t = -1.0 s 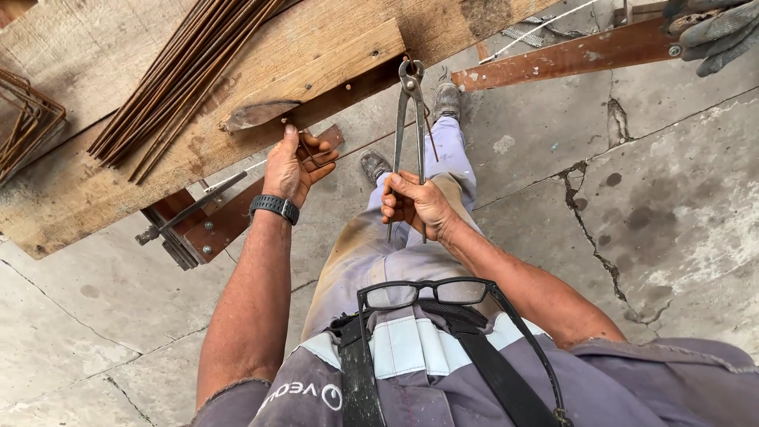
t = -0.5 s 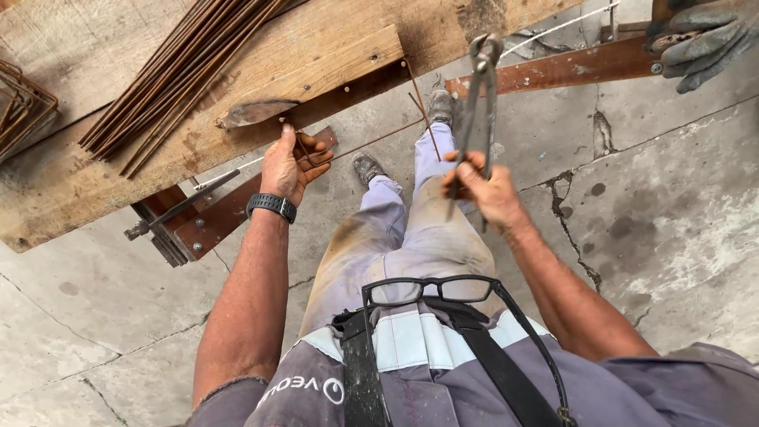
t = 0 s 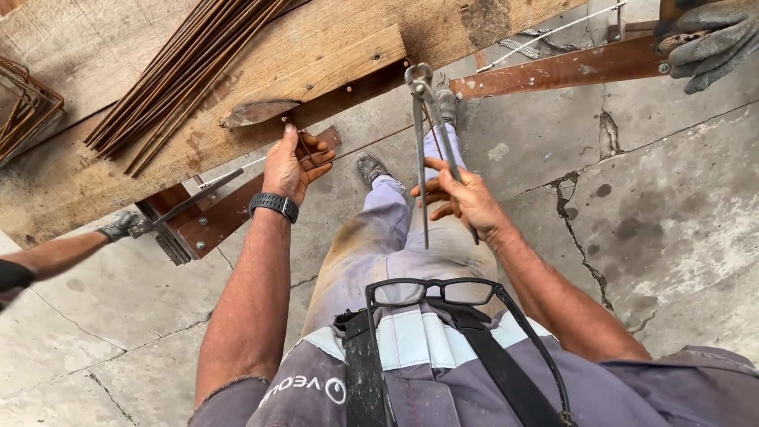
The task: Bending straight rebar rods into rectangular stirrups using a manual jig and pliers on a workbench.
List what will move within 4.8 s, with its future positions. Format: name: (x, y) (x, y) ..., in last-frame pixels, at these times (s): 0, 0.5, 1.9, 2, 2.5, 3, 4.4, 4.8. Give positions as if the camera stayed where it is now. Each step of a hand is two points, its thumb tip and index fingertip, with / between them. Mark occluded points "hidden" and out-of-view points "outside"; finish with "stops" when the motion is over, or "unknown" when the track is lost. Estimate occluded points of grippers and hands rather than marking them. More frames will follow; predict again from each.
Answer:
long steel pincer pliers: (432, 145) (414, 141) (465, 88) (469, 80) (419, 57) (405, 25) (495, 63) (492, 66)
bent rusty rebar stirrup: (368, 130) (365, 131) (364, 126) (359, 123) (371, 135) (397, 137) stops
left hand: (288, 123)/(312, 140) (288, 122)/(312, 140) (292, 126)/(305, 138) (288, 128)/(300, 136) (326, 119)/(343, 129) (351, 110)/(369, 133) (352, 108)/(368, 119) (351, 108)/(367, 120)
right hand: (443, 168)/(423, 160) (410, 165)/(389, 186) (438, 130)/(435, 131) (441, 121)/(436, 124) (447, 114)/(452, 119) (437, 55)/(444, 48) (522, 66)/(506, 84) (513, 84)/(538, 96)

